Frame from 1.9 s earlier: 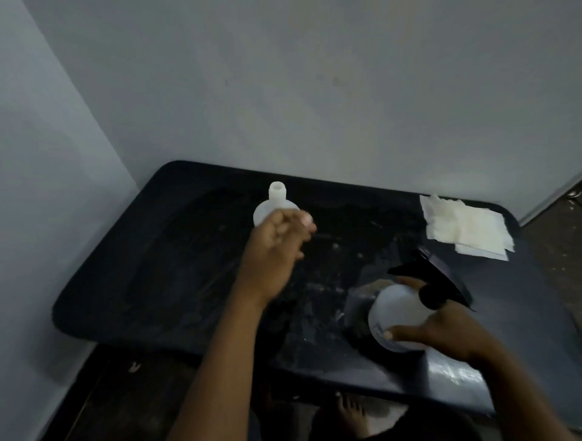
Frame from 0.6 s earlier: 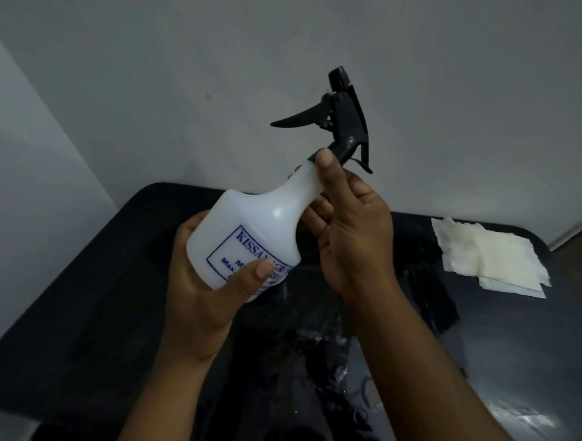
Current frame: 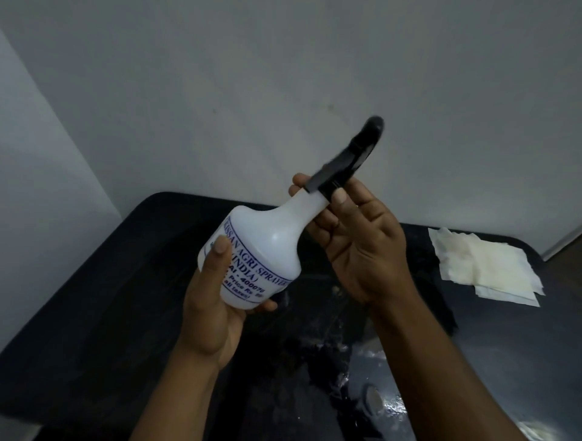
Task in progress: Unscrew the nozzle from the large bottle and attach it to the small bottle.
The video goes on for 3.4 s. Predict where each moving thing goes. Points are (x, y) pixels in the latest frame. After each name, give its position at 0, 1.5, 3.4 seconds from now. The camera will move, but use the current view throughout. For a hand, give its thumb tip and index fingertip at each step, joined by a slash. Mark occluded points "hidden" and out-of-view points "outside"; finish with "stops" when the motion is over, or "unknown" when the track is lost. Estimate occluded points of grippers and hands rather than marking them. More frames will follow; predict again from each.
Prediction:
white plastic bottle with blue label: (255, 253) (269, 259) hidden
black trigger spray nozzle: (348, 159) (358, 172) hidden
left hand: (230, 245)/(256, 224) (247, 254)/(267, 226) unknown
right hand: (333, 191)/(317, 169) (348, 193)/(326, 182) unknown

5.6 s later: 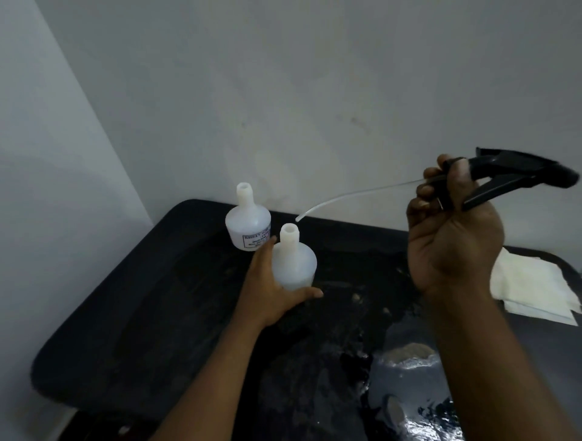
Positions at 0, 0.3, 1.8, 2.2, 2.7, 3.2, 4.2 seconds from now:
white plastic bottle with black marks: hidden (293, 259) hidden (316, 281) (324, 283) (335, 291) (349, 291)
black trigger spray nozzle: hidden (508, 176) hidden (362, 201) (357, 207) (344, 203) (349, 185)

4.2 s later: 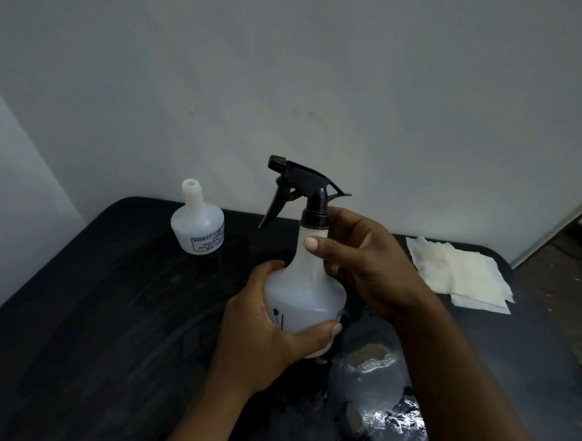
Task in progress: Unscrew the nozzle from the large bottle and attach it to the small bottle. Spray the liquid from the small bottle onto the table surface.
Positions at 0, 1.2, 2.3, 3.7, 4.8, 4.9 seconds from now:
white plastic bottle with black marks: (305, 300) (303, 300) (303, 304) (393, 369) (340, 395) (335, 395)
black trigger spray nozzle: (305, 184) (304, 184) (307, 191) (321, 288) (267, 303) (264, 306)
left hand: (339, 337)/(297, 269) (337, 339)/(299, 271) (340, 339)/(300, 280) (31, 209)/(114, 208) outside/(83, 200) (1, 206)/(85, 201)
right hand: (308, 244)/(300, 217) (331, 212)/(296, 223) (312, 226)/(303, 234) (303, 304)/(318, 317) (243, 323)/(254, 322) (240, 323)/(257, 327)

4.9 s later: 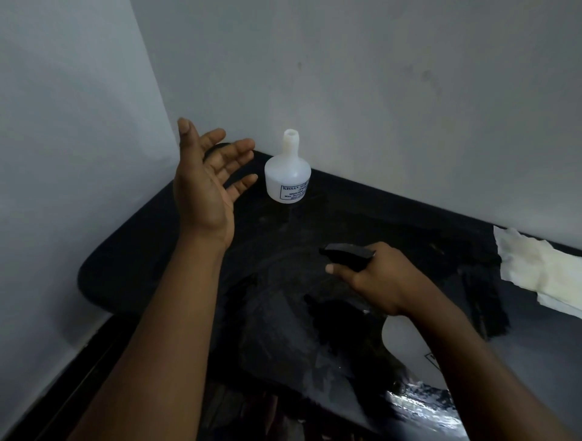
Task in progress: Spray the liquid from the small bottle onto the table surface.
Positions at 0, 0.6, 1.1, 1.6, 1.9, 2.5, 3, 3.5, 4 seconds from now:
white plastic bottle with black marks: (409, 344) (447, 354) (493, 351) (489, 365) (533, 369) (535, 379) (581, 390) (564, 375) (486, 311)
black trigger spray nozzle: (350, 255) (371, 270) (368, 287) (403, 275) (446, 273) (438, 296) (471, 302) (494, 276) (482, 215)
left hand: (180, 125)/(227, 132) (177, 131)/(229, 135) (180, 132)/(231, 136) (184, 128)/(231, 144) (193, 131)/(236, 144) (199, 132)/(239, 145) (211, 130)/(243, 147) (220, 130)/(248, 147) (227, 133)/(251, 150)
right hand: (327, 264)/(340, 272) (349, 283)/(346, 277) (355, 302)/(371, 308) (382, 290)/(388, 277) (421, 282)/(419, 282) (420, 318)/(407, 311) (456, 329)/(455, 327) (466, 291)/(451, 290) (465, 213)/(453, 226)

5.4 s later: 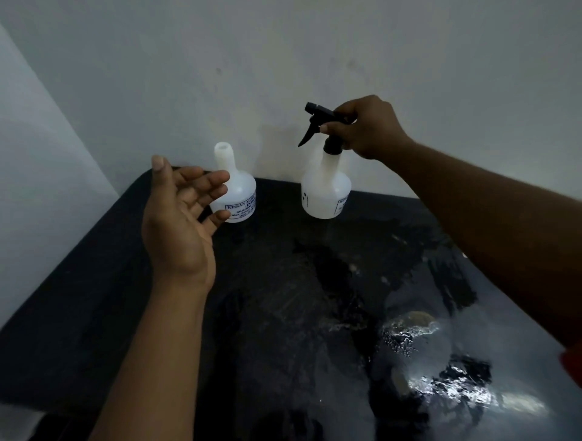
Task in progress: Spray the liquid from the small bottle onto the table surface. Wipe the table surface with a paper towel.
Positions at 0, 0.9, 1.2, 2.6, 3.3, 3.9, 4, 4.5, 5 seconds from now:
white plastic bottle with blue label: (234, 193) (234, 193) (228, 197) (388, 200) (364, 208) (353, 201) (349, 198) (205, 163) (132, 162)
white paper towel: (508, 234) (508, 234) (508, 234) (508, 234) (509, 237) (501, 239) (495, 237) (337, 281) (331, 284)
left hand: (156, 158)/(205, 171) (109, 165)/(164, 172) (140, 164)/(169, 179) (425, 210)/(373, 186) (407, 228)/(348, 193) (393, 214)/(339, 186) (389, 211)/(335, 183) (242, 166)/(192, 146) (172, 164)/(127, 151)
right hand: (322, 125)/(328, 124) (193, 159)/(214, 132) (210, 169)/(222, 154) (477, 231)/(487, 221) (468, 241)/(461, 239) (483, 220)/(481, 217) (487, 209)/(489, 203) (307, 272)/(307, 261) (299, 275)/(319, 236)

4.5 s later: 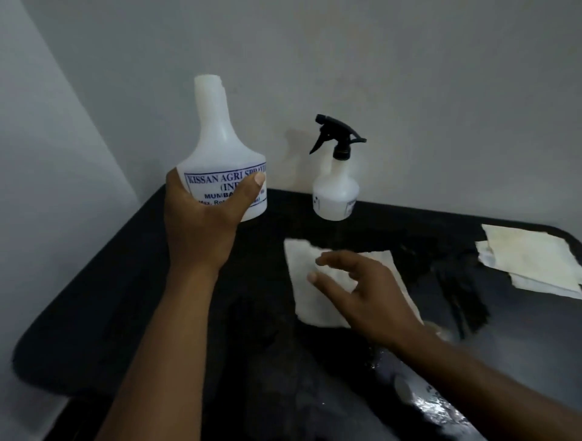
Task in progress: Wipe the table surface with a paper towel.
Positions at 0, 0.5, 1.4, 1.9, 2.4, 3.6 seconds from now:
white plastic bottle with blue label: (222, 171) (103, 175) (43, 186) outside (14, 183) (25, 192)
white paper towel: (341, 284) (343, 289) (223, 278) (257, 247) (221, 261) (270, 308)
left hand: (254, 173)/(211, 156) (193, 171)/(155, 160) (153, 166)/(123, 158) (136, 163)/(111, 155) (146, 155)/(121, 149) (142, 169)/(117, 157)
right hand: (313, 274)/(313, 265) (307, 280)/(328, 243) (199, 257)/(212, 226) (252, 201)/(264, 185) (154, 293)/(175, 257) (249, 311)/(258, 265)

